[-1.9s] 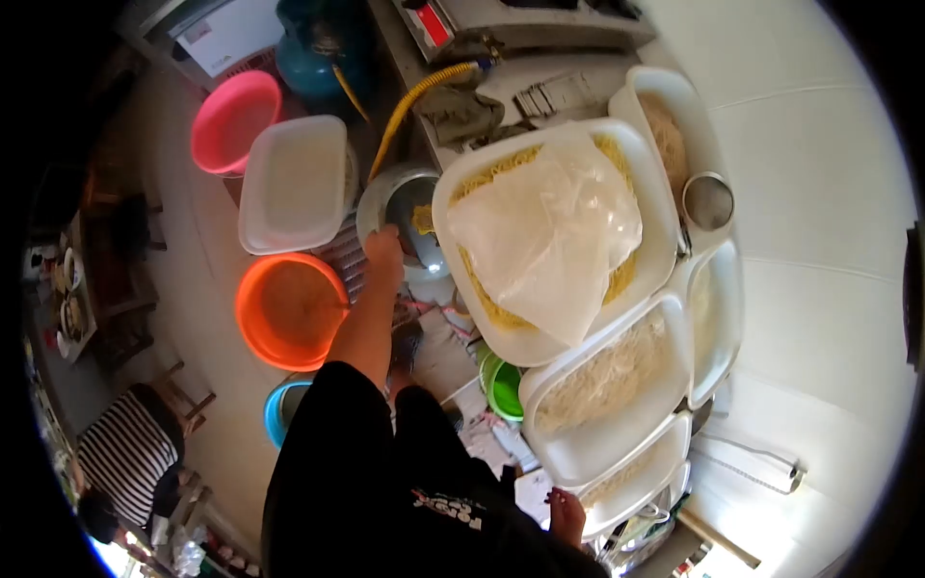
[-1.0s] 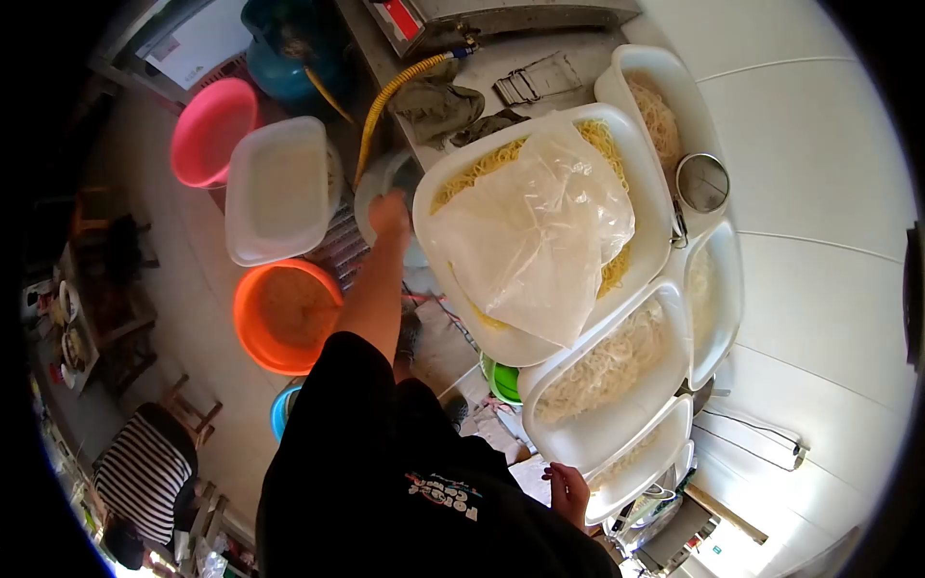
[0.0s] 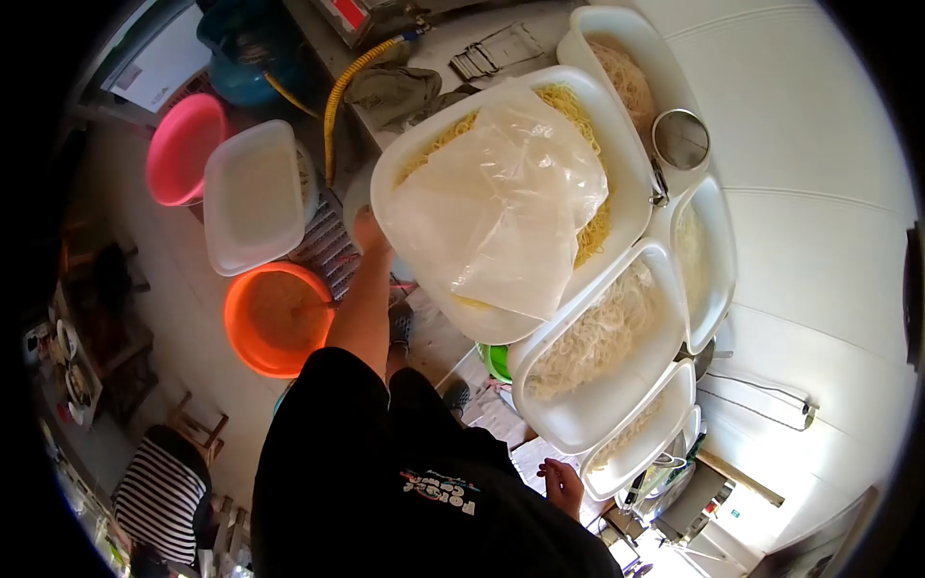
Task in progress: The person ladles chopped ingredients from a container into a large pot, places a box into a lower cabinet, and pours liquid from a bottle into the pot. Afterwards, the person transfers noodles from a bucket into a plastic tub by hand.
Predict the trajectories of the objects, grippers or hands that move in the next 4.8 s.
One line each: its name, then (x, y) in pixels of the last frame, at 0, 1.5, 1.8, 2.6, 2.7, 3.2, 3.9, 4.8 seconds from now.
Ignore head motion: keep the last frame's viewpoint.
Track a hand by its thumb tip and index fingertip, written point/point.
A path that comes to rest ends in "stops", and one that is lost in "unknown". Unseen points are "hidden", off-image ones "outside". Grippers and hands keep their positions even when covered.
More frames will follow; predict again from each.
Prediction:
pair of metal noodle strainers: hidden (659, 446) (659, 446) (661, 448) (662, 449) (665, 473) (691, 467) (641, 446)
pale wet noodles: hidden (628, 461) (628, 461) (628, 461) (628, 461) (628, 461) (628, 461) (645, 439)
left hand: (379, 198)/(381, 198) (522, 469)/(514, 463) (537, 487)/(533, 477) (638, 497)/(639, 491) (641, 497)/(643, 492) (655, 515)/(653, 509) (650, 524)/(654, 512) (534, 551)/(533, 546)
right hand: (549, 466)/(548, 458) (495, 548)/(493, 545) (492, 543)/(489, 540) (543, 556)/(539, 553) (552, 550)/(548, 548) (582, 532)/(578, 533) (580, 529)/(575, 530) (650, 468)/(647, 459)

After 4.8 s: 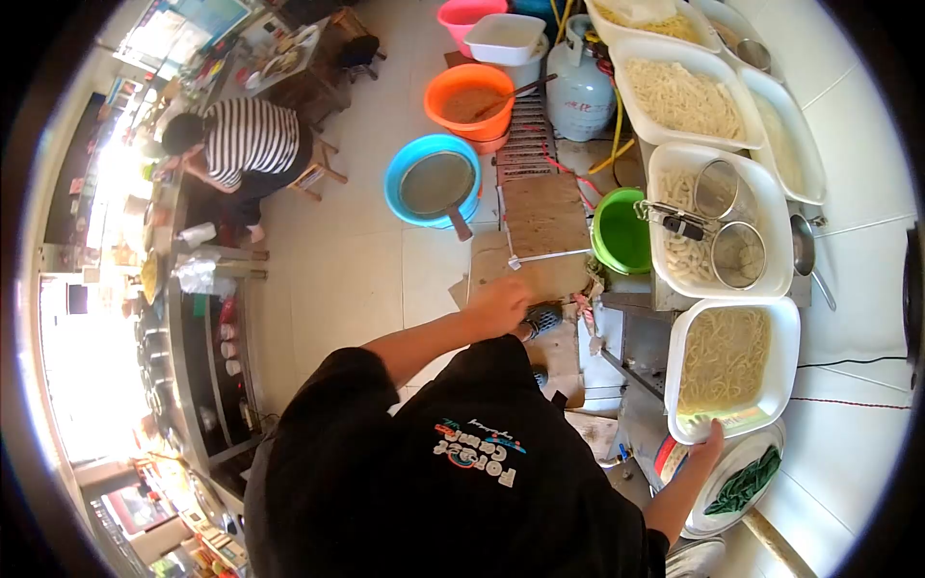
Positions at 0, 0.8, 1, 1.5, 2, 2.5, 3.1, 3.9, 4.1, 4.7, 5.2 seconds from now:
white rectangular plastic tub: (730, 366) (653, 410) (572, 407) (398, 242) (390, 107) (406, 76) (411, 49) (414, 65) (402, 73) (380, 82) (374, 82)
long wooden stick: (517, 94) (517, 94) (517, 94) (517, 94) (517, 94) (517, 94) (517, 94) (517, 94) (517, 94) (485, 78) (456, 30)
pale wet noodles: (723, 358) (667, 391) (616, 397) (485, 274) (451, 165) (470, 144) (479, 117) stops
left hand: (524, 304)/(528, 298) (361, 359)/(362, 354) (331, 331)/(334, 330) (274, 264)/(278, 264) (250, 205)/(251, 207) (306, 98)/(307, 101) (324, 49)/(325, 52) (467, 22)/(471, 26) (495, 53)/(501, 58) (486, 73)/(488, 75) outside/(465, 2)
right hand: (715, 419)/(713, 412) (625, 476)/(636, 463) (552, 485)/(572, 470) (405, 332)/(420, 322) (390, 161)/(400, 157) (428, 100)/(434, 109) (442, 59)/(450, 66) (376, 83)/(377, 94) (361, 76)/(361, 86) (345, 66)/(344, 75) (337, 69)/(338, 78)

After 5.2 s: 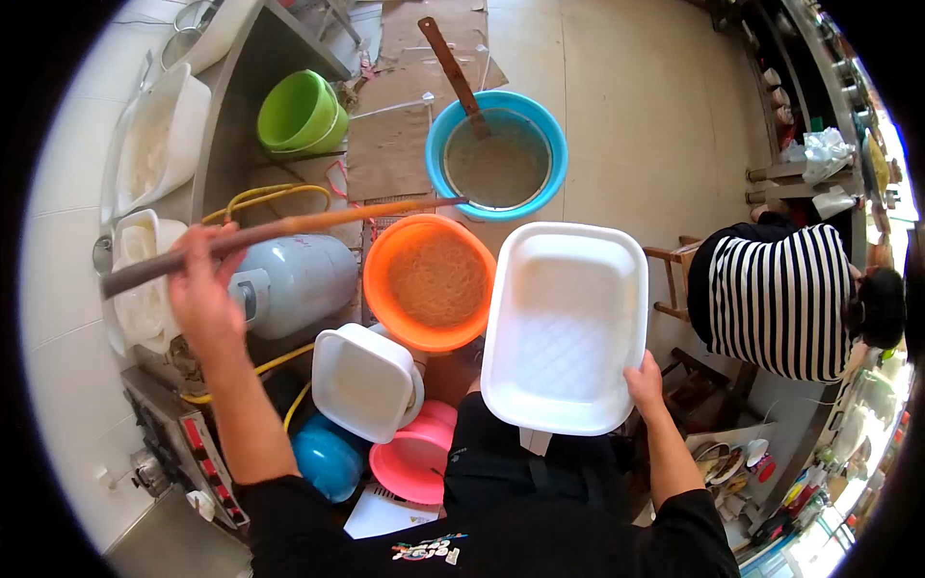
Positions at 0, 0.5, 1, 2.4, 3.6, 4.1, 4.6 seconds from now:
white rectangular plastic tub: (565, 328) (573, 329) (559, 322) (537, 328) (540, 323) stops
long wooden stick: (289, 227) (432, 190) (411, 181) stops
pale wet noodles: (437, 279) (437, 279) (437, 279) (429, 281) (512, 330) (513, 317) (518, 316)
left hand: (197, 232)/(208, 226) (422, 171)/(417, 174) (486, 290)/(471, 285) (461, 300)/(461, 302) (457, 271)/(449, 267) (473, 297)/(474, 296) (553, 338)/(552, 333)
right hand: (630, 368)/(632, 352) (632, 369)/(634, 354) (606, 364)/(610, 352) (573, 353)/(575, 346) (577, 347)/(579, 340) stops

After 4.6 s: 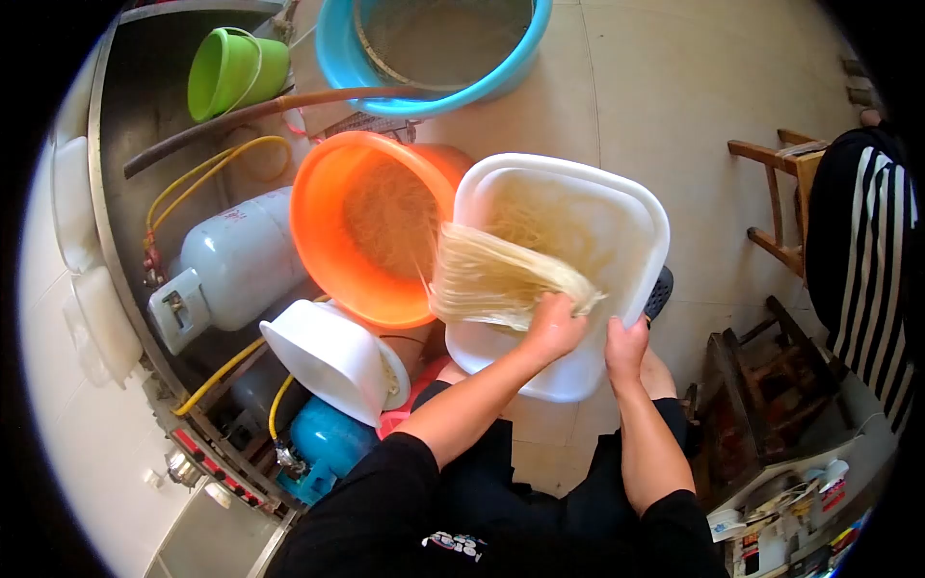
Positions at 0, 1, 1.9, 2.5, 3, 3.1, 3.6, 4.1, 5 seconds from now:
pale wet noodles: (509, 275) (513, 257) (522, 262) (512, 256) (534, 253) (539, 255) (531, 258) (517, 259) (539, 263)
left hand: (573, 312)/(573, 300) (449, 248)/(461, 255) (427, 224)/(422, 222) (437, 236)/(447, 224) (595, 304)/(592, 293) (558, 305)/(555, 293) (451, 206)/(463, 215) (409, 296)/(405, 249) (466, 215)/(474, 223)

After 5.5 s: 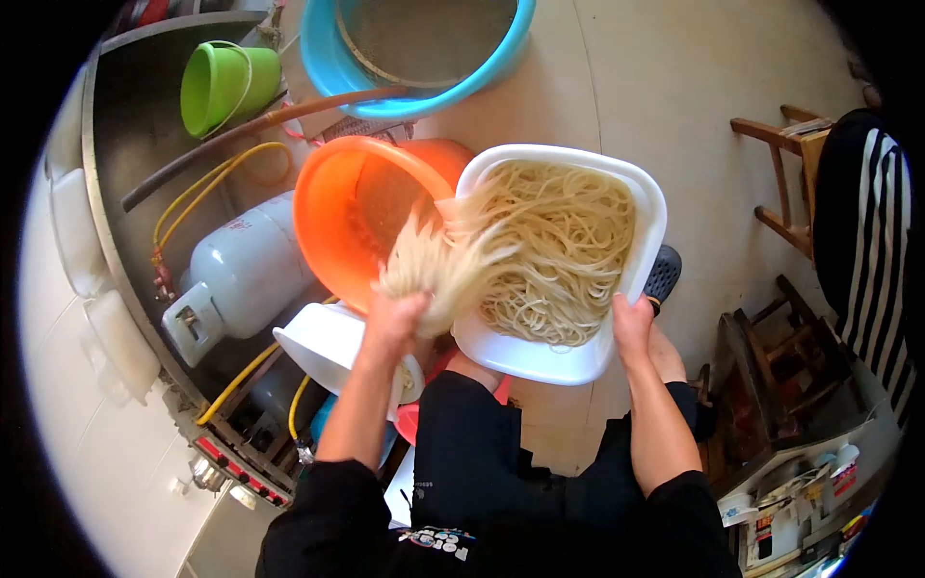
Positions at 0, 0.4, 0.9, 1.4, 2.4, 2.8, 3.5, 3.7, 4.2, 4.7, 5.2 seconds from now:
pale wet noodles: (520, 254) (551, 251) (542, 250) (530, 286) (540, 251) (552, 268) (551, 253) (555, 255) (565, 255) (557, 251) (555, 248)
left hand: (432, 284)/(432, 249) (519, 296)/(512, 276) (454, 201)/(472, 210) (466, 394)/(456, 353) (419, 242)/(427, 233) (516, 378)/(530, 357) (444, 313)/(453, 292) (475, 315)/(476, 288) (539, 264)/(536, 233) (446, 313)/(449, 295) (592, 250)/(602, 246)

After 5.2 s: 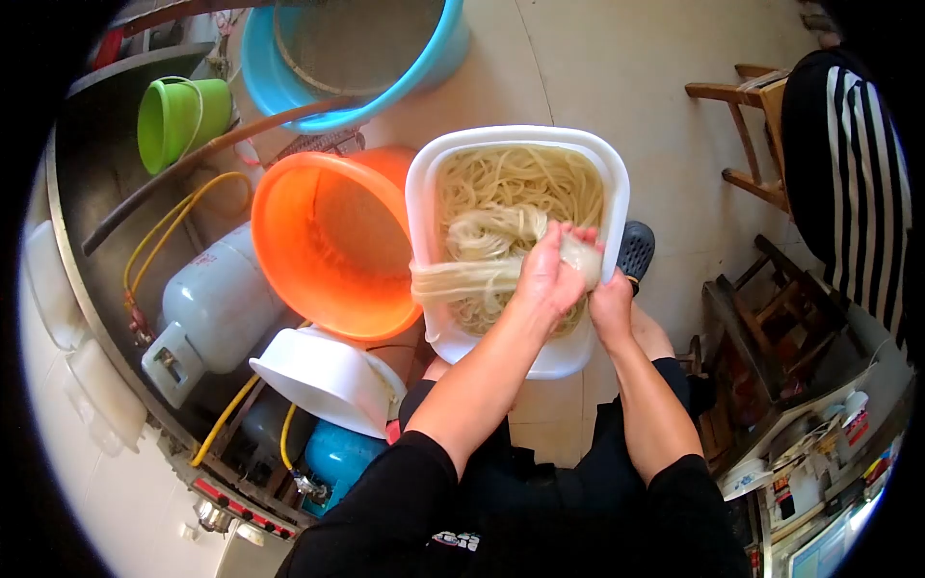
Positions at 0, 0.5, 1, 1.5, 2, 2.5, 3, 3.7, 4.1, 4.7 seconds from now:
white rectangular plastic tub: (516, 249) (516, 249) (516, 251) (515, 251) (518, 250) (518, 251) (518, 249) (520, 250) (522, 251) (530, 270)
pale wet noodles: (513, 238) (516, 242) (517, 243) (518, 244) (519, 243) (518, 244) (518, 242) (519, 245) (521, 244) (530, 265)
left hand: (552, 234)/(563, 229) (421, 314)/(419, 290) (513, 269)/(521, 277) (423, 311)/(417, 283) (472, 301)/(483, 300) (419, 311)/(416, 283) (506, 310)/(512, 304) (428, 350)/(426, 330) (453, 367)/(452, 353) (445, 345)/(440, 330)
right hand: (592, 273)/(589, 264) (593, 274)/(590, 270) (592, 277)/(589, 273) (593, 278)/(590, 276) (592, 277)/(590, 271) (593, 277)/(592, 270) (593, 277)/(593, 268) (592, 277)/(591, 268) (593, 279)/(591, 268) (624, 292)/(620, 286)

